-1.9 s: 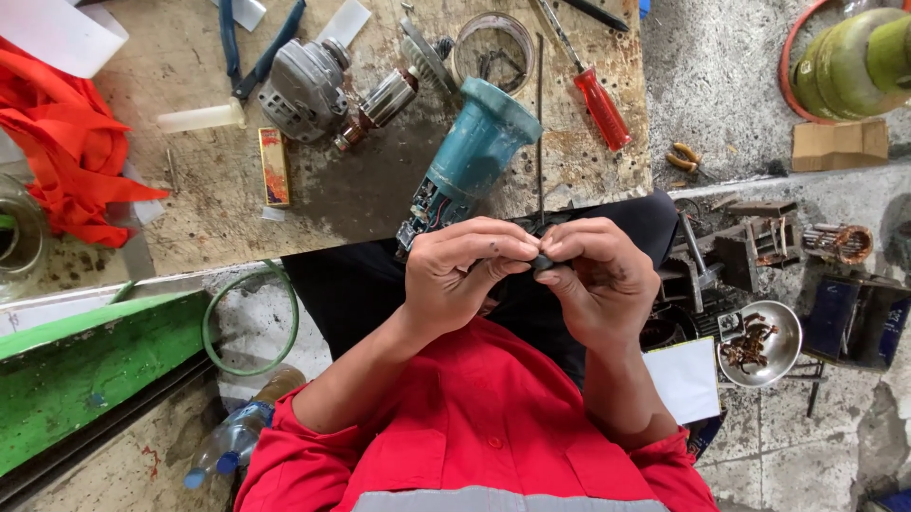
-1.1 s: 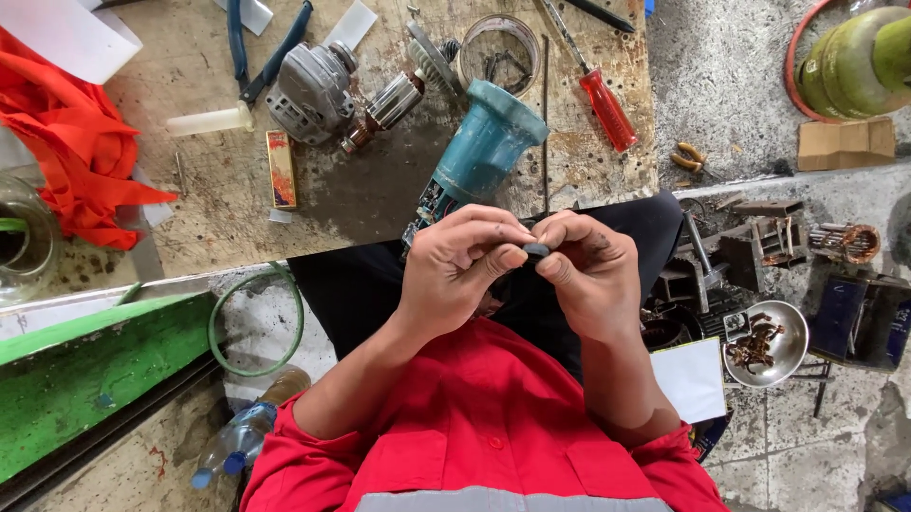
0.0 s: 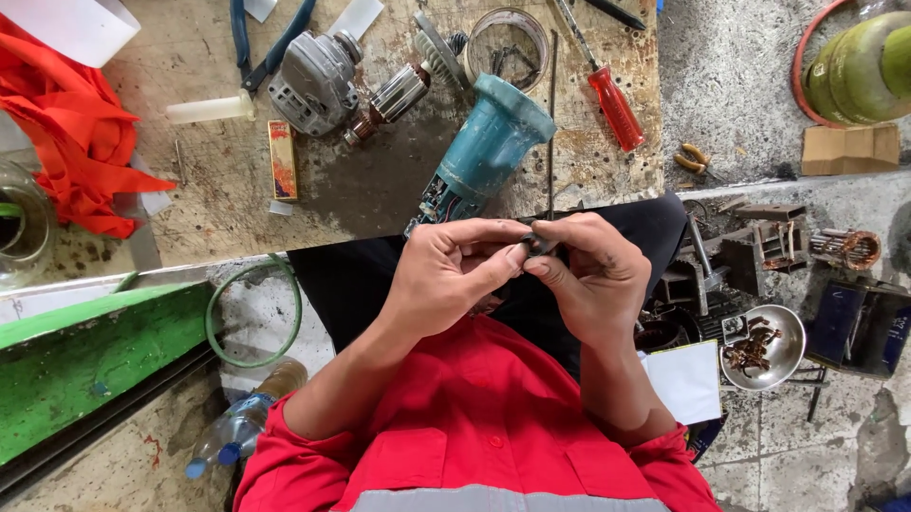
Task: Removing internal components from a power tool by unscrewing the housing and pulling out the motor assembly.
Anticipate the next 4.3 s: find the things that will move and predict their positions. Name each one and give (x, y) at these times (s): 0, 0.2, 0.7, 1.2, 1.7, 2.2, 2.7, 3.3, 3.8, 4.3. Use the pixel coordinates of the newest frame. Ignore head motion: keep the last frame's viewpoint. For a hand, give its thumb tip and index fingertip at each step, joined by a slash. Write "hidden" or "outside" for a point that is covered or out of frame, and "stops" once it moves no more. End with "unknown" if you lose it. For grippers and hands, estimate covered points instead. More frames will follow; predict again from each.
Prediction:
small dark rubber bearing cap: (538, 245) (529, 250) (533, 243) (482, 224) (486, 222) (510, 220) (524, 230) (568, 174) hidden hidden
left hand: (518, 254)/(526, 233) (521, 257)/(527, 230) (521, 257)/(528, 225) (459, 232)/(455, 209) (469, 231)/(472, 218) (483, 226)/(488, 212) (505, 236)/(510, 214) (548, 225)/(554, 179) (581, 205)/(609, 168) (596, 196)/(592, 159)
right hand: (526, 257)/(540, 222) (526, 260)/(543, 232) (525, 255)/(535, 256) (475, 236)/(485, 209) (486, 221)/(490, 208) (507, 224)/(514, 207) (523, 234)/(529, 212) (571, 183)/(574, 175) (698, 185)/(698, 167) (683, 164)/(684, 176)

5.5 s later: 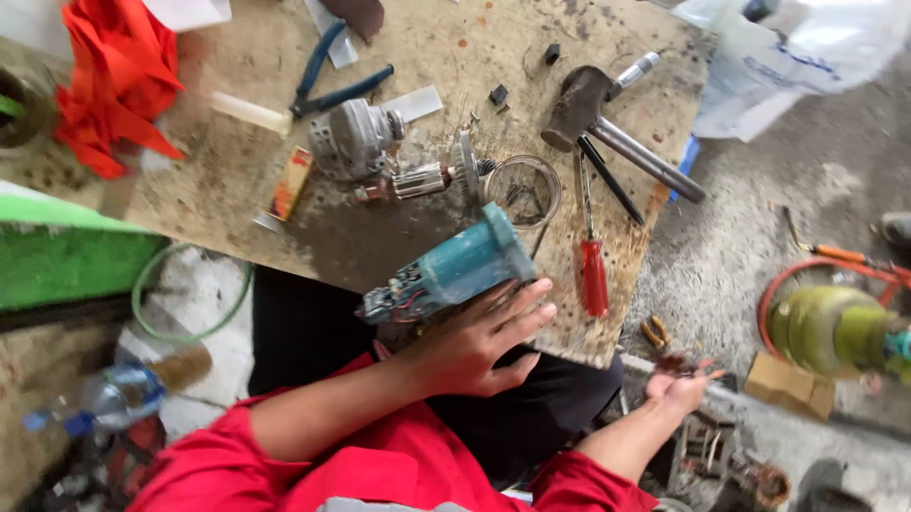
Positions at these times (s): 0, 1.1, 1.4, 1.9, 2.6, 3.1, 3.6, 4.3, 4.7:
motor armature with fan and bearing plate: (423, 181) (423, 181) (423, 181) (423, 181) (421, 187) (438, 311) (432, 338) (436, 335) (440, 353)
large scissors with orange-wrapped handles: (680, 370) (500, 400) (521, 397) (564, 284) (552, 298) (522, 368) stops
left hand: (538, 355)/(558, 310) (409, 480)/(453, 348) (237, 149)/(212, 98) (485, 278)/(473, 202) (427, 191)/(451, 174) (367, 346)/(470, 248) (356, 387)/(452, 283) (375, 376)/(447, 288) (384, 400)/(450, 300)
right hand: (712, 361)/(696, 356) (475, 375)/(498, 363) (513, 366)/(523, 370) (548, 295)/(577, 297) (569, 311)/(591, 292) (456, 412)/(522, 407) (463, 439)/(518, 431) (459, 433)/(513, 435) (465, 455)/(515, 438)

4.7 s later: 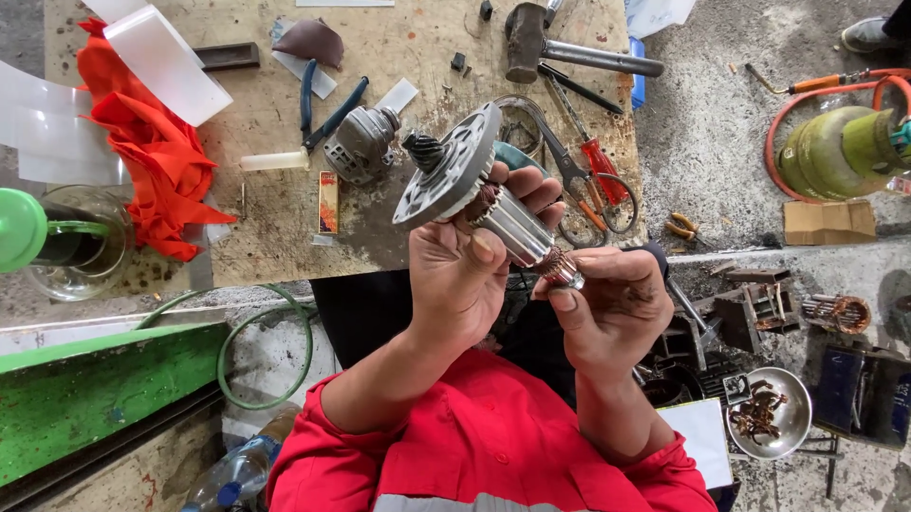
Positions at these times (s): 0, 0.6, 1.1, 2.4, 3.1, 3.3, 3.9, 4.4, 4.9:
motor armature with fan and bearing plate: (510, 223) (533, 201) (537, 220) (528, 280) (488, 211) (486, 198) (421, 174) (406, 179) (442, 213)
left hand: (490, 246)/(503, 175) (520, 224)/(530, 172) (544, 265)/(533, 230) (524, 315)/(558, 220) (470, 226)/(481, 172) (462, 204)/(483, 175) (395, 186)/(409, 146) (392, 198)/(398, 152) (436, 237)/(440, 189)
right hand: (558, 294)/(589, 274) (581, 266)/(578, 246) (607, 257)/(564, 244) (581, 289)/(602, 265) (543, 294)/(574, 265) (534, 290)/(570, 260) (568, 202)/(574, 182) (563, 193)/(567, 187) (553, 197)/(558, 189)

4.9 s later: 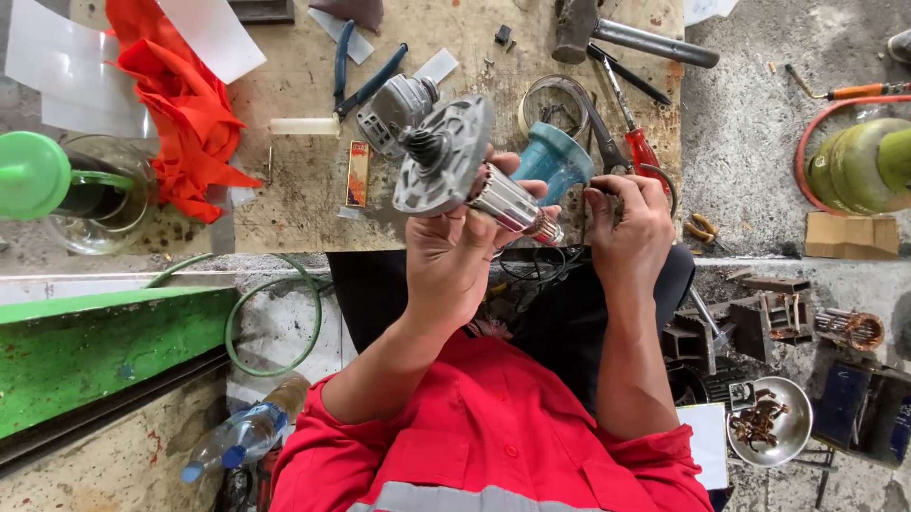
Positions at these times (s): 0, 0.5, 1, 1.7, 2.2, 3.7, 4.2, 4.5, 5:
motor armature with fan and bearing plate: (495, 195) (505, 198) (511, 197) (517, 197) (523, 197) (458, 151) stops
teal motor housing: (551, 168) (551, 168) (551, 168) (551, 168) (551, 168) (523, 293) (575, 324) (578, 317) (573, 309)
left hand: (485, 220)/(491, 170) (484, 220)/(489, 173) (489, 220)/(494, 172) (526, 230)/(504, 175) (517, 218)/(522, 150) (524, 359)/(533, 205) (561, 317)/(569, 269) (566, 328)/(579, 257) (558, 313)/(577, 259)
right hand: (592, 188)/(597, 180) (562, 265)/(589, 233) (565, 259)/(590, 236) (570, 256)/(593, 237) (582, 266)/(588, 246) (519, 348)/(592, 248) (583, 324)/(579, 259) (587, 327)/(583, 279) (576, 315)/(580, 269)

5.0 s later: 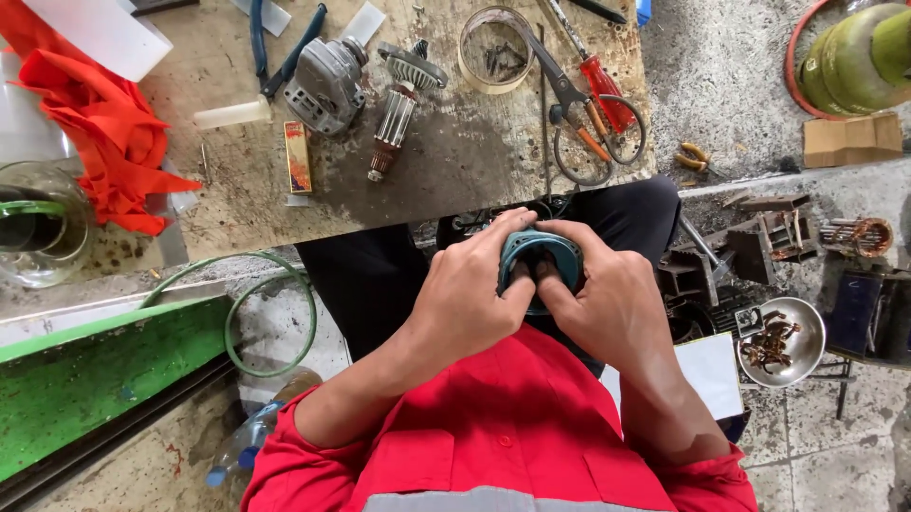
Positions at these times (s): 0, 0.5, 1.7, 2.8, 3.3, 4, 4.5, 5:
teal motor housing: (538, 266) (535, 262) (505, 293) (579, 314) (575, 305) (573, 303) (530, 221) (504, 118)
left hand: (521, 272)/(534, 212) (516, 269)/(527, 212) (500, 292)/(494, 230) (496, 321)/(520, 287) (502, 303)/(516, 268) (493, 310)/(507, 252) (519, 247)/(473, 193) (519, 140)/(476, 120)
right hand: (544, 272)/(542, 222) (541, 269)/(535, 223) (518, 342)/(512, 238) (575, 391)/(541, 304) (573, 380)/(537, 287) (571, 367)/(530, 267) (534, 263)/(519, 206) (487, 188)/(531, 136)

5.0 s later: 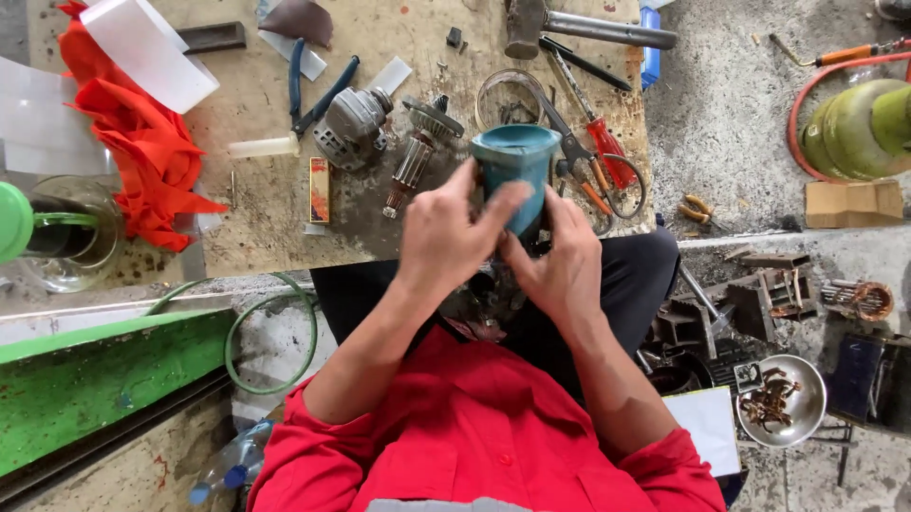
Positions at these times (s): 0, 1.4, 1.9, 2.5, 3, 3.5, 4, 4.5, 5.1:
small dark rubber bearing cap: (561, 168) (562, 154) (563, 203) (505, 225) (524, 234) (527, 248) (518, 297) (511, 296) (516, 273)
motor armature with fan and bearing plate: (414, 159) (399, 146) (395, 156) (416, 156) (446, 180) (448, 209) (469, 219) (475, 212) (465, 201)
teal motor housing: (512, 182) (440, 174) stops
left hand: (526, 190)/(488, 167) (416, 186)/(383, 148) (402, 165)/(385, 152) (408, 156)/(436, 158) (455, 201)/(466, 166) (462, 235)/(465, 190) (470, 243)/(496, 213) (478, 233)/(502, 207) (470, 219)/(492, 197)
right hand: (495, 229)/(538, 185) (553, 157)/(555, 149) (577, 204)/(557, 182) (506, 236)/(515, 214) (518, 245)/(529, 218) (520, 260)/(539, 233) (510, 310)/(526, 280) (502, 302)/(523, 278) (506, 280)/(525, 258)

